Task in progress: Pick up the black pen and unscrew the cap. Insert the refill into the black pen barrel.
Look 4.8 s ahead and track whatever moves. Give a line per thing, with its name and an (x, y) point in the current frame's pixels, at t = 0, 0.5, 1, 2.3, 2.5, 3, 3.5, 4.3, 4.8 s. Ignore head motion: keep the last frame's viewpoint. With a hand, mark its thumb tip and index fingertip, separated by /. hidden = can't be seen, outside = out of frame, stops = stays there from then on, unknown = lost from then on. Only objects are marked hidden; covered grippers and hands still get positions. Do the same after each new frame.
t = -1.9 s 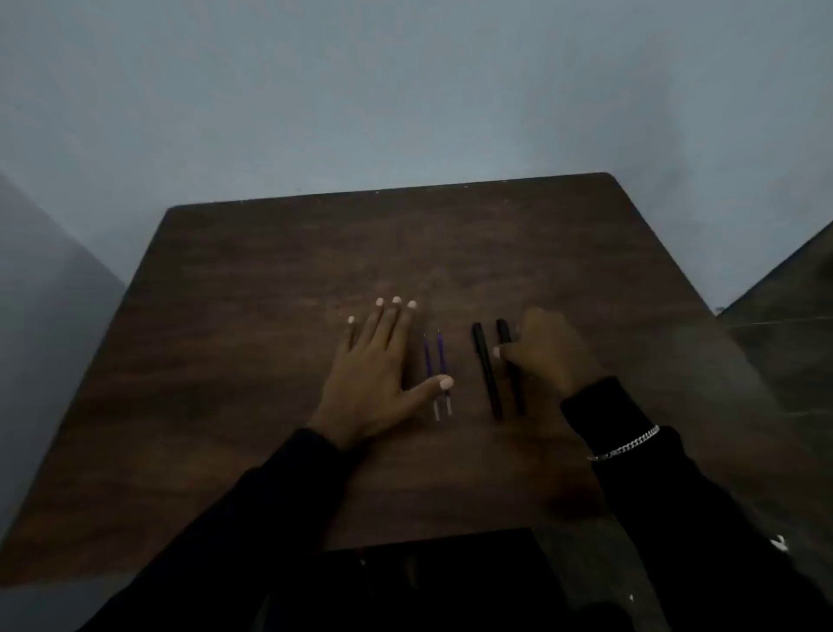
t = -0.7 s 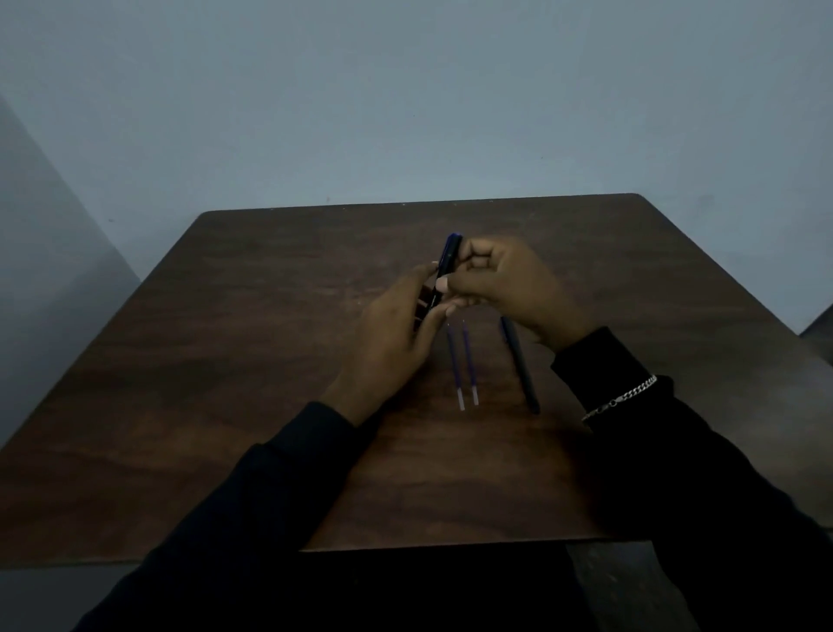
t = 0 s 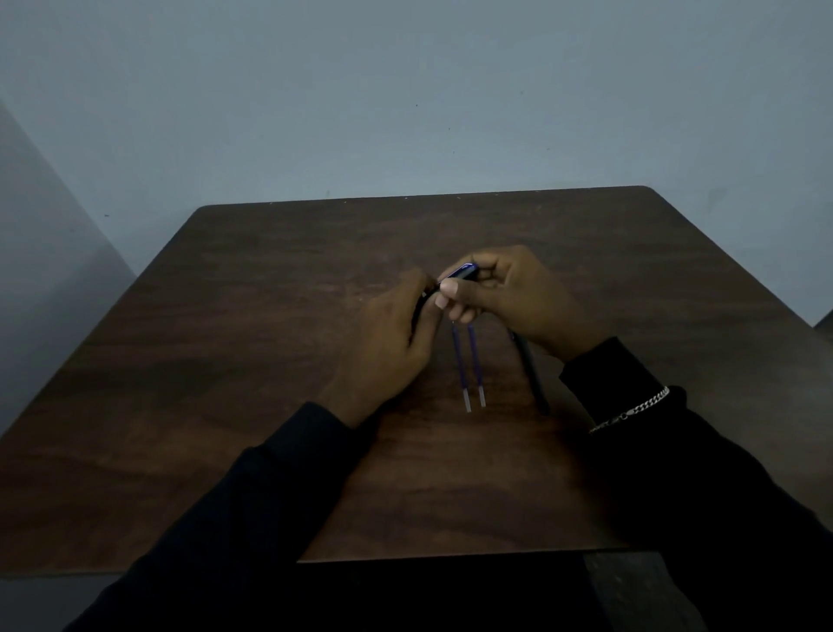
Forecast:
black pen barrel: (422, 305) (426, 299) (420, 296) (406, 292) (404, 292) (425, 299) (432, 305) (418, 318) (420, 319)
black pen cap: (462, 274) (466, 273) (490, 246) (554, 334) stops
black and blue pen tip section: hidden hidden (440, 278) (424, 272) (422, 272) (446, 284) (452, 293) (460, 296) (463, 298)
left hand: (437, 295)/(436, 300) (436, 295)/(438, 294) (439, 291)/(430, 301) (421, 286)/(419, 305) (419, 285)/(417, 306) (432, 297)/(434, 306) (443, 304)/(438, 306) (441, 308)/(433, 324) (445, 312)/(438, 319)
right hand: (446, 283)/(440, 288) (449, 281)/(445, 283) (480, 247)/(472, 243) (555, 320)/(561, 325) (561, 303)/(564, 312) (463, 256)/(476, 284) (459, 268)/(470, 305) (463, 303)/(453, 292) (456, 311)/(451, 295)

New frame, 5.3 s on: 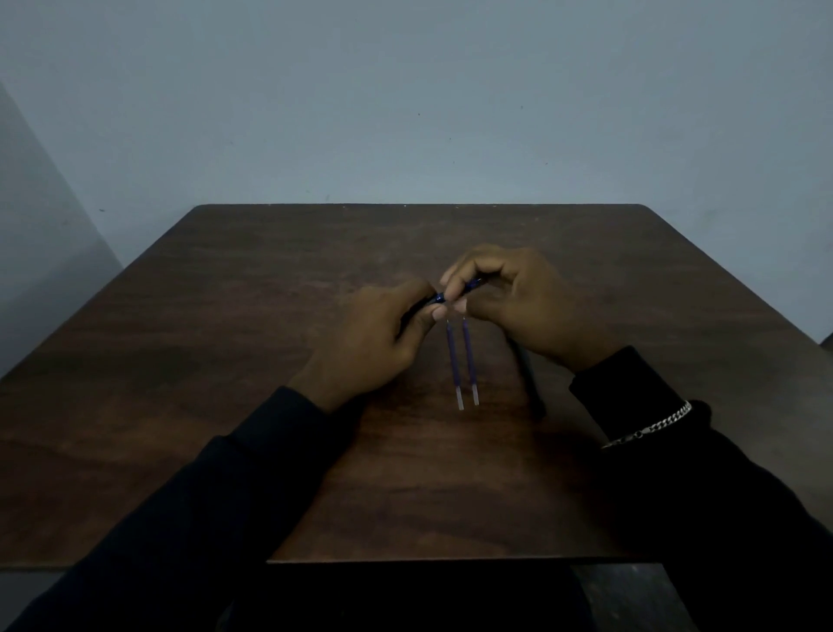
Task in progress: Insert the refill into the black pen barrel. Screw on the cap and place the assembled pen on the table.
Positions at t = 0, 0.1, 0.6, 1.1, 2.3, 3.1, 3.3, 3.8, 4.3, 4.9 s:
black and blue pen tip section: (462, 289) (459, 289) (461, 290) (463, 291) (464, 286) (516, 241) (578, 254) (580, 321) (572, 338) (564, 335)
left hand: (440, 302)/(430, 316) (441, 305)/(431, 317) (438, 304)/(429, 317) (439, 306)/(432, 316) (439, 305)/(430, 319) (422, 287)/(419, 311) stops
right hand: (460, 305)/(449, 294) (460, 307)/(444, 280) (456, 308)/(443, 287) (455, 307)/(446, 283) (445, 293)/(450, 281) (518, 235)/(517, 235) (574, 240)/(569, 225) (566, 324)/(579, 310) (564, 326)/(568, 320) (569, 330)/(565, 327)

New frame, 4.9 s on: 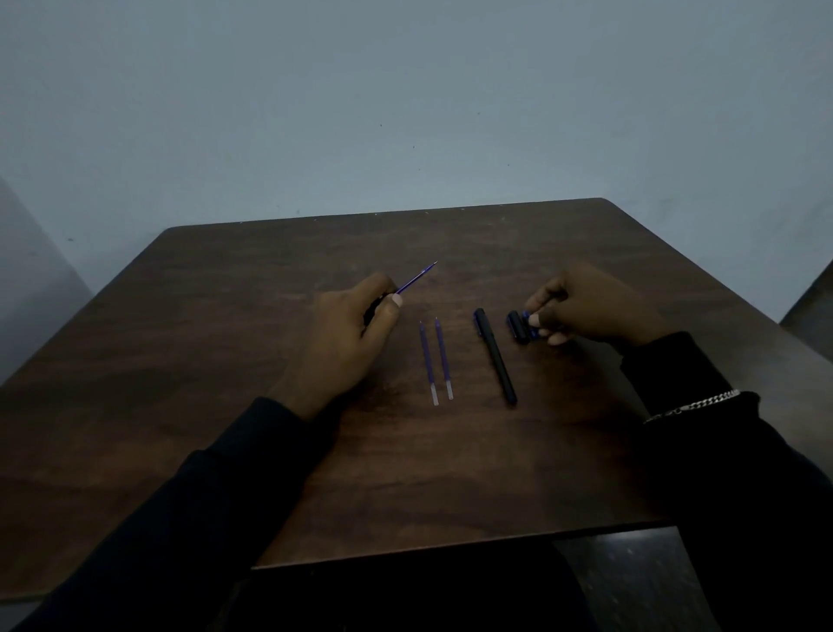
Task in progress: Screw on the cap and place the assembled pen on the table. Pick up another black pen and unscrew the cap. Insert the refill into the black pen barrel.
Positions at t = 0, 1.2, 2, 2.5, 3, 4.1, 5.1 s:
black pen barrel: (374, 309) (381, 308) (294, 268) (294, 272) (334, 272) (355, 277) (365, 298)
blue ink refill: (414, 280) (408, 266) (322, 356) (309, 367) (315, 380) stops
blue ink refill: (444, 357) (444, 357) (444, 357) (444, 357) (444, 357) (441, 366) (421, 235)
left hand: (395, 293)/(393, 314) (402, 293)/(402, 315) (304, 258)/(314, 285) (304, 258)/(317, 284) (327, 271)/(350, 295) (349, 278)/(366, 303) (385, 286)/(398, 296)
right hand: (537, 321)/(534, 318) (455, 245)/(452, 249) (348, 310)/(356, 302) (337, 315)/(345, 309) (451, 287)/(449, 291) (425, 331)/(432, 314) (448, 217)/(437, 221)

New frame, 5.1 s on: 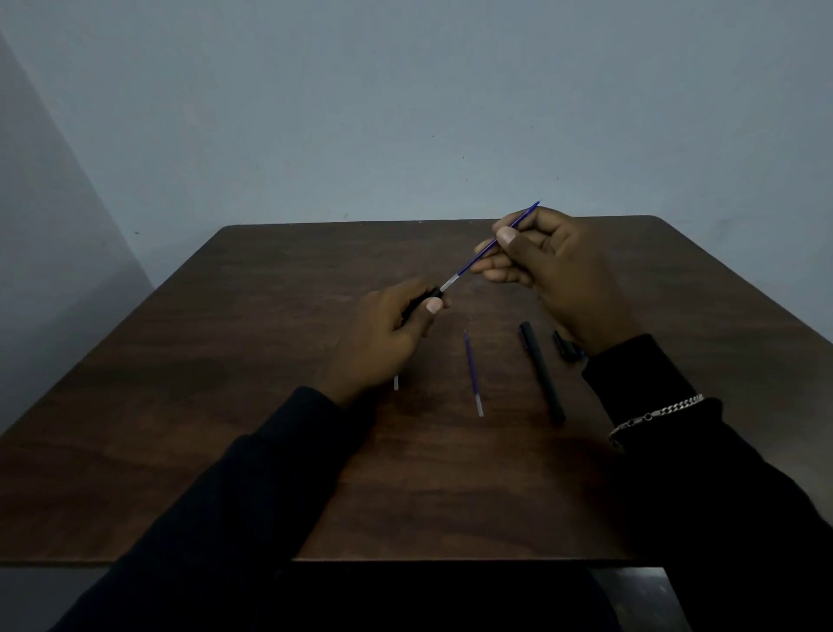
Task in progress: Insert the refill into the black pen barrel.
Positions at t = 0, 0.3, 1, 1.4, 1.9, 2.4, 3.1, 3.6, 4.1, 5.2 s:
black and blue pen tip section: (578, 345) (578, 345) (578, 345) (578, 345) (578, 345) (578, 345) (588, 341) (523, 243) (505, 249) (470, 287)
blue ink refill: (489, 248) (492, 247) (457, 279) (458, 284) (456, 279) (455, 282) (467, 283) (474, 281) (475, 282) hidden
left hand: (437, 294)/(448, 305) (436, 296)/(445, 306) (437, 296)/(444, 309) (441, 299)/(440, 316) (440, 294)/(438, 316) (440, 294)/(439, 316) (441, 298)/(441, 317) (448, 298)/(443, 321) stops
right hand: (505, 230)/(494, 233) (504, 232)/(493, 236) (472, 270)/(467, 255) (475, 273)/(469, 272) (496, 267)/(490, 255) (584, 324)/(585, 327) (582, 333)/(600, 339) (530, 241)/(529, 235) (511, 248)/(512, 238) (479, 287)/(476, 274)

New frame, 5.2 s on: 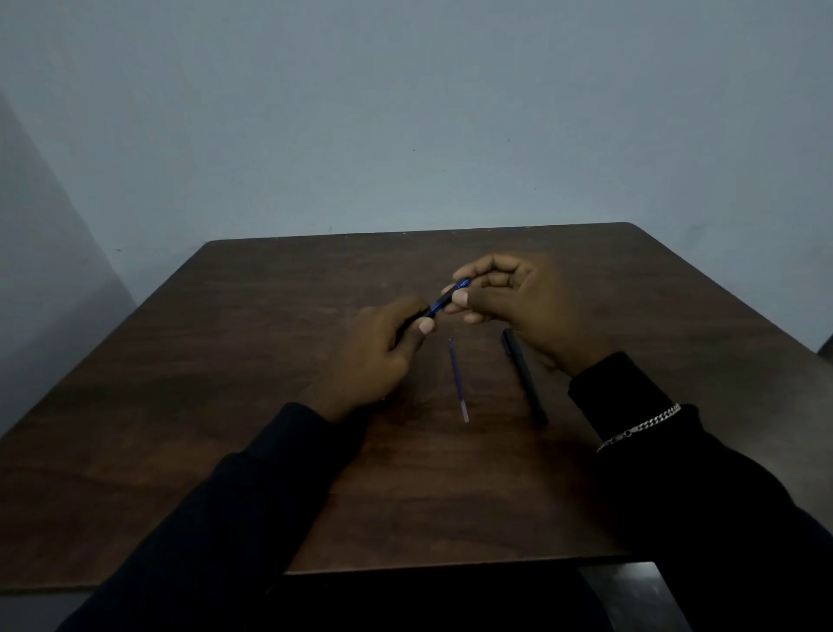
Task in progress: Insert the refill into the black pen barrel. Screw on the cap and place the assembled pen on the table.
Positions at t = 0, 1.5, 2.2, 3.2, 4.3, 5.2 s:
black pen cap: (547, 350) (547, 350) (547, 350) (547, 350) (547, 350) (509, 264)
black and blue pen tip section: (450, 296) (456, 310) (448, 315) (454, 308) (454, 297) (456, 301)
right hand: (460, 295)/(457, 283) (452, 313)/(452, 307) (444, 300)/(465, 324) (460, 312)/(457, 304) (532, 312)/(563, 324) (508, 253)/(513, 247)

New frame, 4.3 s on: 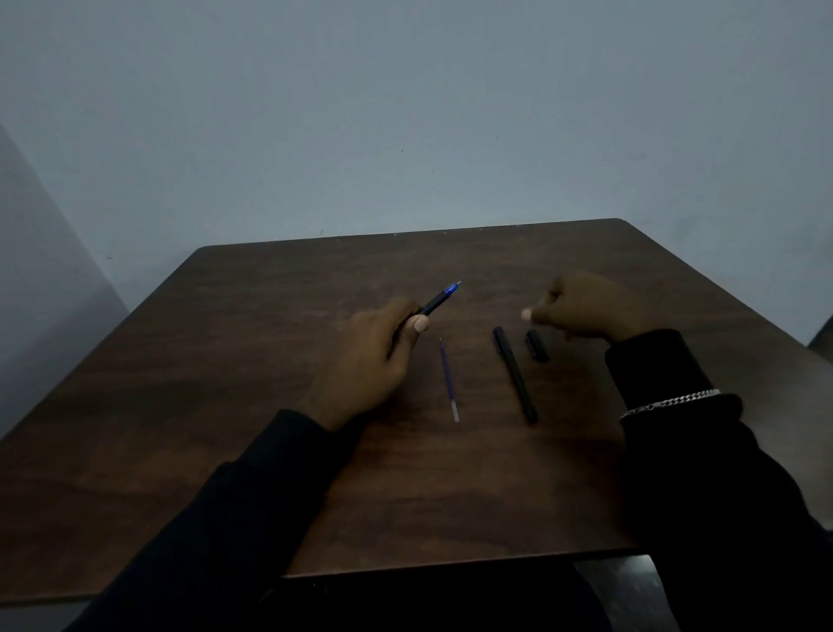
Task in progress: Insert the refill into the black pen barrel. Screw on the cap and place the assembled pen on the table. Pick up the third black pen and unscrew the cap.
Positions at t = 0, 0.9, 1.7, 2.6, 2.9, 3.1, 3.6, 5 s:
black pen barrel: (405, 324) (406, 327) (405, 327) (404, 329) (434, 315) (463, 334) (552, 367) (555, 376)
black pen cap: (536, 345) (494, 263) (449, 293) (439, 298) (456, 287) (478, 268) (538, 319) hidden
left hand: (422, 315)/(416, 332) (425, 318)/(421, 334) (427, 315)/(421, 334) (425, 313)/(423, 332) (444, 305)/(447, 317) (474, 295)/(461, 327) (545, 334)/(539, 338) (539, 328)/(536, 344)
right hand: (521, 310)/(553, 321) (494, 252)/(499, 245) (461, 278)/(467, 272) (450, 280)/(453, 277) (462, 264)/(462, 261) (477, 264)/(485, 253) (559, 335)/(554, 340) (552, 335)/(557, 346)

